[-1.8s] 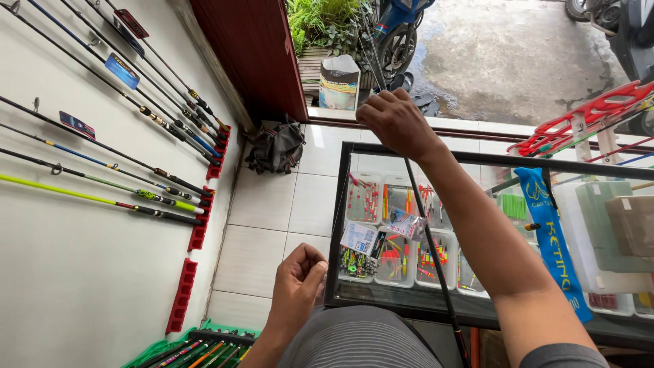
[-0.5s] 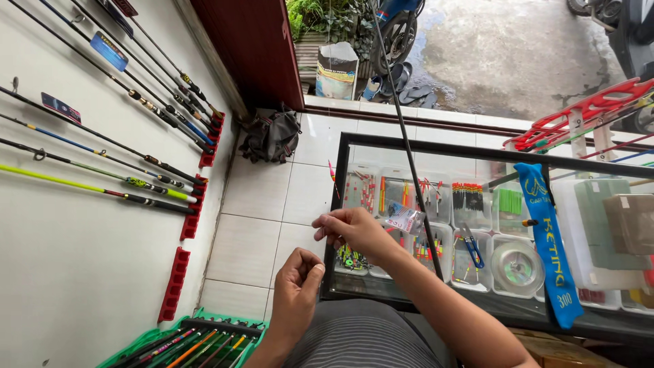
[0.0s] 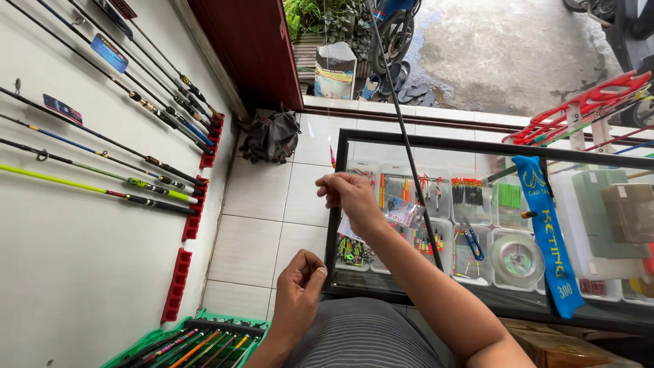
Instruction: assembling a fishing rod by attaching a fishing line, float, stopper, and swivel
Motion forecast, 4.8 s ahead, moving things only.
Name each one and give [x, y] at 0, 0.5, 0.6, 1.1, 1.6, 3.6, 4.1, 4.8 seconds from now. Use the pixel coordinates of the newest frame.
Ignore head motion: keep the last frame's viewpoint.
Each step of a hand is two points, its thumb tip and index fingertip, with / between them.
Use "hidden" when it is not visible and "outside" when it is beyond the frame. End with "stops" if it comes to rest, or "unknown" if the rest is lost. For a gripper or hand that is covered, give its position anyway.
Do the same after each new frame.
black telescopic fishing rod: [407, 145] [407, 145] [407, 145] [407, 145] [407, 145] hidden hidden [576, 180]
fishing line with red float: [332, 155] [328, 131] [321, 147] [311, 154] [335, 198] hidden hidden hidden
left hand: [324, 269]/[322, 277] [313, 240]/[308, 247] [308, 222]/[309, 227] [322, 203]/[323, 192] [332, 242]/[345, 249] [360, 259]/[362, 255] [374, 278]/[375, 275] [393, 265]/[396, 263]
right hand: [326, 178]/[317, 185] [332, 164]/[323, 182] [333, 205]/[326, 205] [337, 237]/[330, 236] [351, 236]/[342, 234] unknown

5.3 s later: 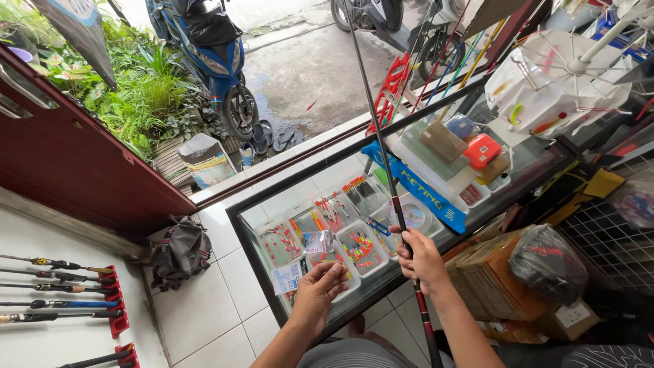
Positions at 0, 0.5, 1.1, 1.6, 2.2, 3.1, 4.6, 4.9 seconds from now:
black telescopic fishing rod: [389, 174] [372, 163] [373, 162] [369, 166] [364, 173] [370, 187] [362, 196] [359, 198]
fishing line with red float: [311, 105] [310, 124] [309, 146] [318, 153] hidden hidden hidden hidden
left hand: [337, 267]/[340, 266] [341, 234]/[346, 232] [335, 272]/[341, 269] [329, 272]/[332, 273] [358, 190]/[356, 193] [374, 124]/[373, 129] [358, 133]/[356, 133] [355, 136]/[353, 137]
right hand: [402, 235]/[389, 230] [390, 232]/[379, 229] [387, 224]/[387, 206] [388, 229]/[381, 217] [387, 245]/[382, 232] [410, 296]/[395, 294] [395, 279]/[381, 276] [391, 283]/[383, 297]

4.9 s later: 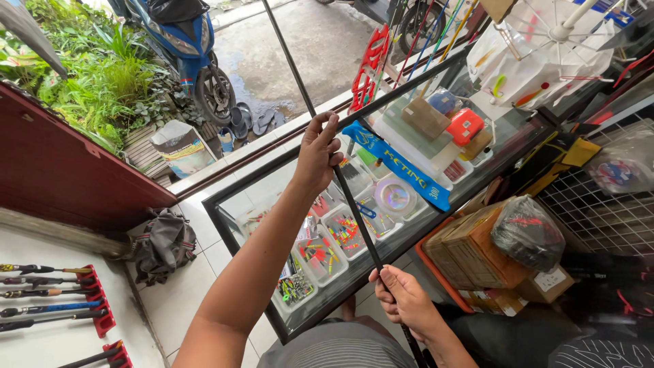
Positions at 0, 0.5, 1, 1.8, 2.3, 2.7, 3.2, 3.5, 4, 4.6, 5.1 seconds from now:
black telescopic fishing rod: [343, 184] [344, 196] [364, 199] [369, 201] [362, 199] [363, 200] [371, 204] [373, 209] [369, 210] [376, 230] [370, 223]
fishing line with red float: hidden hidden [294, 168] [305, 165] [309, 169] hidden hidden hidden hidden hidden hidden
left hand: [336, 119]/[334, 119] [340, 131]/[339, 131] [372, 173]/[374, 172] [375, 166]/[376, 165] [364, 164]/[366, 163] [358, 139]/[357, 140] [367, 205]/[368, 204] [331, 233]/[329, 238] [326, 250]/[315, 258] [348, 167]/[348, 179] [361, 167]/[360, 164]
right hand: [380, 269]/[372, 283] [380, 272]/[367, 275] [383, 246]/[369, 245] [391, 255]/[375, 252] [386, 257]/[374, 262] [390, 261]/[385, 281] [392, 255]/[390, 272] [392, 254]/[381, 265] [389, 261]/[384, 272] [384, 243]/[378, 253] [377, 224]/[367, 232]

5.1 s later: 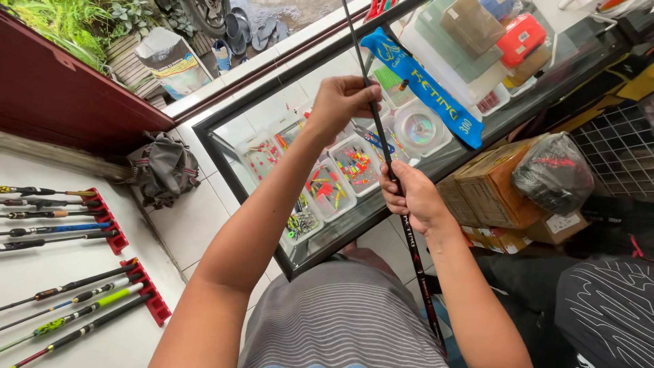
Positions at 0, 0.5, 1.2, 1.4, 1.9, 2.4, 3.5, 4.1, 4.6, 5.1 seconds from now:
black telescopic fishing rod: [386, 158] [389, 149] [384, 143] [389, 141] [396, 145] [396, 151] [397, 151] [397, 148] [396, 155] [395, 155]
left hand: [382, 89]/[380, 85] [384, 86]/[382, 87] [375, 42]/[371, 47] [378, 50]/[382, 55] [396, 97]/[393, 91] [396, 109]/[395, 105] [401, 124]/[402, 115] [392, 92]/[395, 90] [395, 128]/[397, 118] [392, 90]/[389, 81]
right hand: [394, 160]/[381, 169] [390, 148]/[383, 162] [390, 153]/[381, 163] [395, 152]/[387, 167] [402, 157]/[393, 170] [402, 157]/[386, 155] [403, 151]/[396, 175] [401, 158]/[394, 170] [401, 156]/[389, 166] [398, 158]/[384, 163]

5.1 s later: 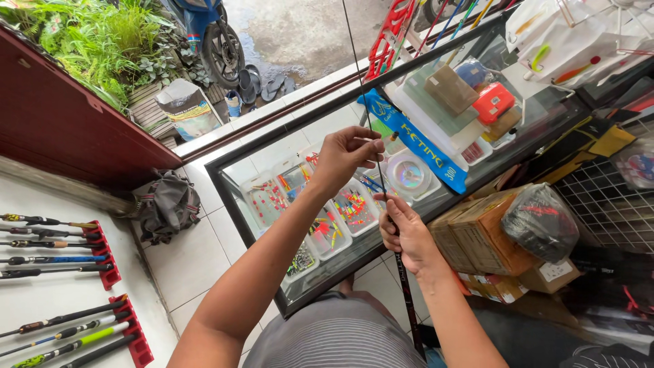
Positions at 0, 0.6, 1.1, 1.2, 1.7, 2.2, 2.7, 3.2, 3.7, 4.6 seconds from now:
black telescopic fishing rod: [386, 197] [393, 200] [391, 200] [390, 201] [389, 199] [385, 209] [391, 223] [399, 238] [382, 217] [361, 211]
left hand: [383, 142]/[380, 134] [391, 168]/[393, 162] [390, 174]/[391, 165] [379, 141]/[379, 135] [385, 158]/[386, 150] [371, 145]/[374, 145] [374, 160]/[377, 161] [384, 250]/[386, 228] [396, 285]/[394, 282] [372, 279]/[370, 280]
right hand: [389, 200]/[377, 204] [396, 196]/[388, 210] [394, 195]/[387, 212] [393, 196]/[383, 209] [392, 195]/[379, 200] [383, 199]/[378, 210] [383, 196]/[381, 206] [373, 172]/[373, 156] [377, 99]/[375, 98] [349, 93]/[354, 47]

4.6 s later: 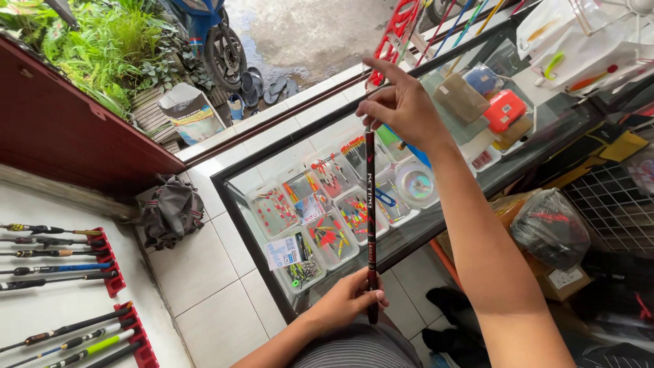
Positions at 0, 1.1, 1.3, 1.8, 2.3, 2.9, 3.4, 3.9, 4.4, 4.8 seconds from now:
black telescopic fishing rod: [371, 225] [353, 207] [355, 208] [359, 204] [353, 208] [350, 212] [337, 214] [334, 230] [339, 228] [338, 223]
small black and orange rod cap: [402, 146] [402, 146] [402, 146] [402, 146] [402, 146] [402, 146] [403, 136] [383, 124] [375, 123] [378, 120]
left hand: [381, 293]/[380, 293] [367, 276]/[364, 277] [368, 277]/[365, 279] [363, 264]/[367, 251] [360, 245]/[362, 230] [355, 241]/[358, 224] [339, 242]/[344, 224] [333, 254]/[339, 237] [337, 257]/[339, 237] [334, 256]/[334, 236]
right hand: [359, 106]/[364, 58] [350, 121]/[345, 110] [351, 118]/[353, 116] [354, 108]/[362, 112] [355, 109]/[351, 113] [375, 101]/[369, 103] [393, 136]/[394, 133] [377, 113]/[380, 108] [362, 126]/[371, 118] [368, 124]/[377, 119]

